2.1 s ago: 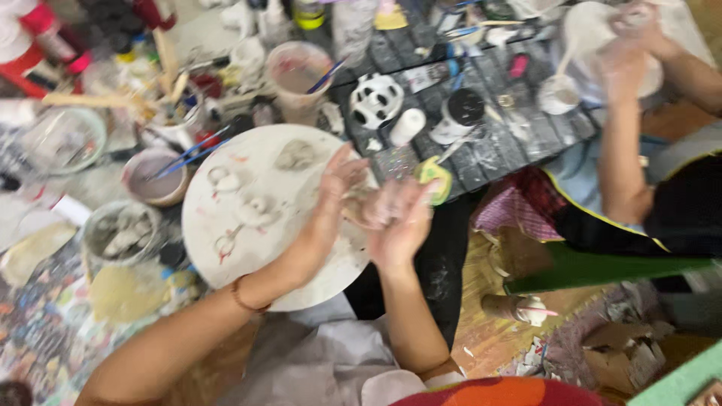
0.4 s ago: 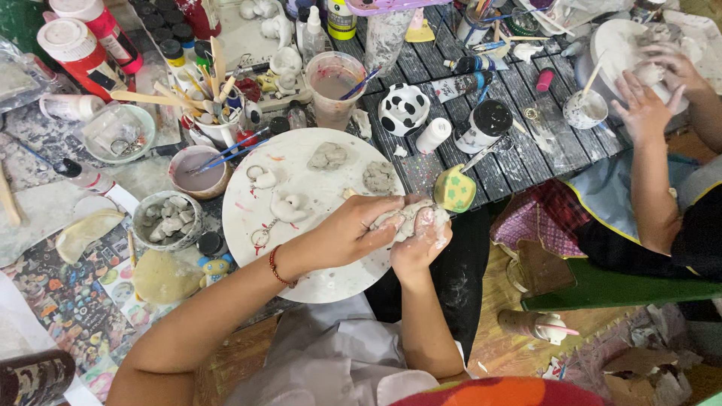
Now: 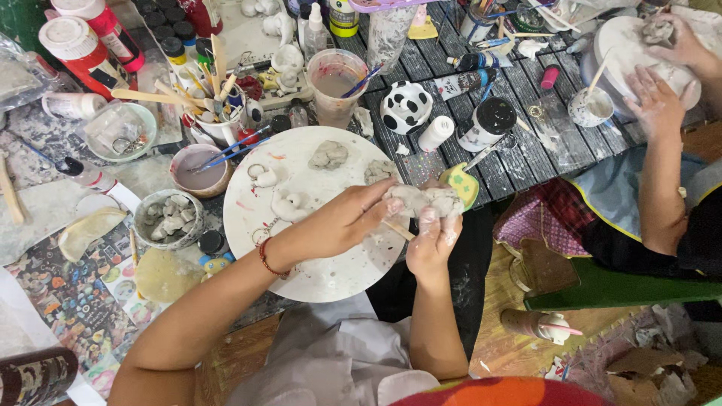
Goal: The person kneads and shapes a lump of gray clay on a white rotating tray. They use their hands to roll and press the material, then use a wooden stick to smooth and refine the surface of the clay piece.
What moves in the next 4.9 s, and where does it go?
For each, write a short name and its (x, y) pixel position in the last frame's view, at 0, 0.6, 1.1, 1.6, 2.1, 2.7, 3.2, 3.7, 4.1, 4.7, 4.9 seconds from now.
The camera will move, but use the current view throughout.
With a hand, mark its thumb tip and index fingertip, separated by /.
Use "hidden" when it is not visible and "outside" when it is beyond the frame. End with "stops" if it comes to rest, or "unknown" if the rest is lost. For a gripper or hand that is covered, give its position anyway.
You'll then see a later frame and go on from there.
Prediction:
large gray clay lump: (423, 202) (415, 219) (413, 222) (413, 218) (411, 223) (414, 215) (415, 197) (435, 193) (415, 191) (406, 203) (408, 213)
left hand: (391, 207)/(402, 184) (390, 220)/(396, 202) (387, 213)/(395, 193) (390, 219)/(401, 200) (388, 220)/(400, 200) (391, 219)/(392, 197) (389, 199)/(393, 185) (379, 179)/(381, 169) (385, 187)/(394, 170) (398, 218)/(406, 185) (405, 222)/(406, 199)
right hand: (430, 209)/(423, 194) (414, 222)/(413, 206) (414, 229)/(403, 217) (409, 226)/(402, 220) (408, 223)/(403, 235) (429, 218)/(414, 207) (426, 203)/(427, 186) (441, 195)/(434, 190) (422, 199)/(437, 182) (422, 207)/(429, 192) (415, 210)/(414, 203)

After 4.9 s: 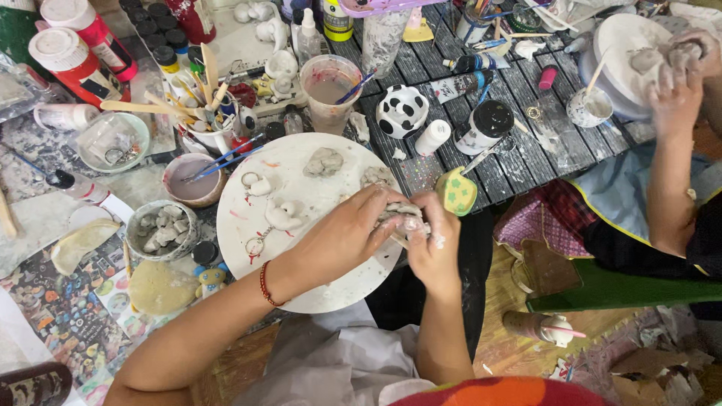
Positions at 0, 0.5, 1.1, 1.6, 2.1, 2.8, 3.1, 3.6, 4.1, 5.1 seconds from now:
large gray clay lump: (403, 215) (391, 220) (398, 227) (403, 214) (399, 219) (406, 204) (398, 207) (400, 217) (365, 203) (344, 223)
flat wooden stick: (397, 238) (397, 238) (397, 238) (397, 238) (397, 238) (397, 238) (397, 238) (397, 238) (397, 238) (415, 204)
left hand: (399, 225)/(400, 201) (396, 224)/(393, 210) (385, 232)/(390, 208) (385, 213)/(388, 203) (394, 222)/(390, 215) (385, 200)/(386, 199) (403, 221)/(399, 203) (398, 228)/(397, 209) (379, 214)/(380, 195) (350, 235)/(340, 229)
right hand: (411, 212)/(410, 204) (417, 218)/(406, 211) (398, 228)/(399, 211) (436, 214)/(406, 192) (431, 209)/(403, 208) (447, 188)/(423, 209) (426, 200)/(414, 210) (420, 212)/(403, 208) (397, 213)/(397, 201) (466, 229)/(465, 221)

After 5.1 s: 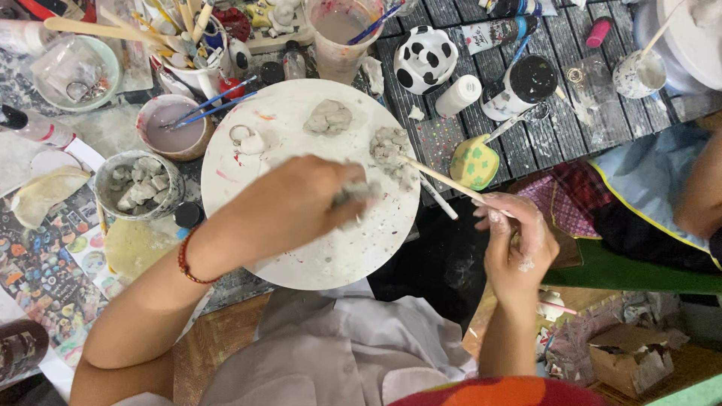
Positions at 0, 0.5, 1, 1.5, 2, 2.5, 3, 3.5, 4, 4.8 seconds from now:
large gray clay lump: (357, 193) (389, 250) (387, 252) (385, 248) (371, 198) (379, 200) (334, 207) (327, 241) (329, 222) (329, 222)
flat wooden stick: (451, 184) (440, 180) (423, 175) (441, 138) (461, 183) (444, 191) (436, 166) (391, 155) (376, 147) hidden
small crumbly gray clay lump: (390, 150) (390, 150) (390, 150) (390, 150) (399, 190) (392, 192) hidden hidden hidden hidden
left hand: (364, 207)/(351, 198) (385, 269)/(373, 252) (377, 272)/(370, 255) (386, 258)/(367, 247) (370, 147)/(371, 194) (382, 168)/(391, 208) (328, 209)/(341, 198) (318, 254)/(315, 233) (312, 204)/(286, 204) (412, 147)/(402, 70)
right hand: (492, 209)/(493, 200) (465, 209)/(466, 191) (443, 181)/(431, 173) (463, 114)/(439, 134) (491, 177)/(468, 179) (467, 195)/(453, 192) (464, 167)/(461, 159) (410, 131)/(404, 131) (398, 152)/(384, 162) (428, 142)/(446, 77)

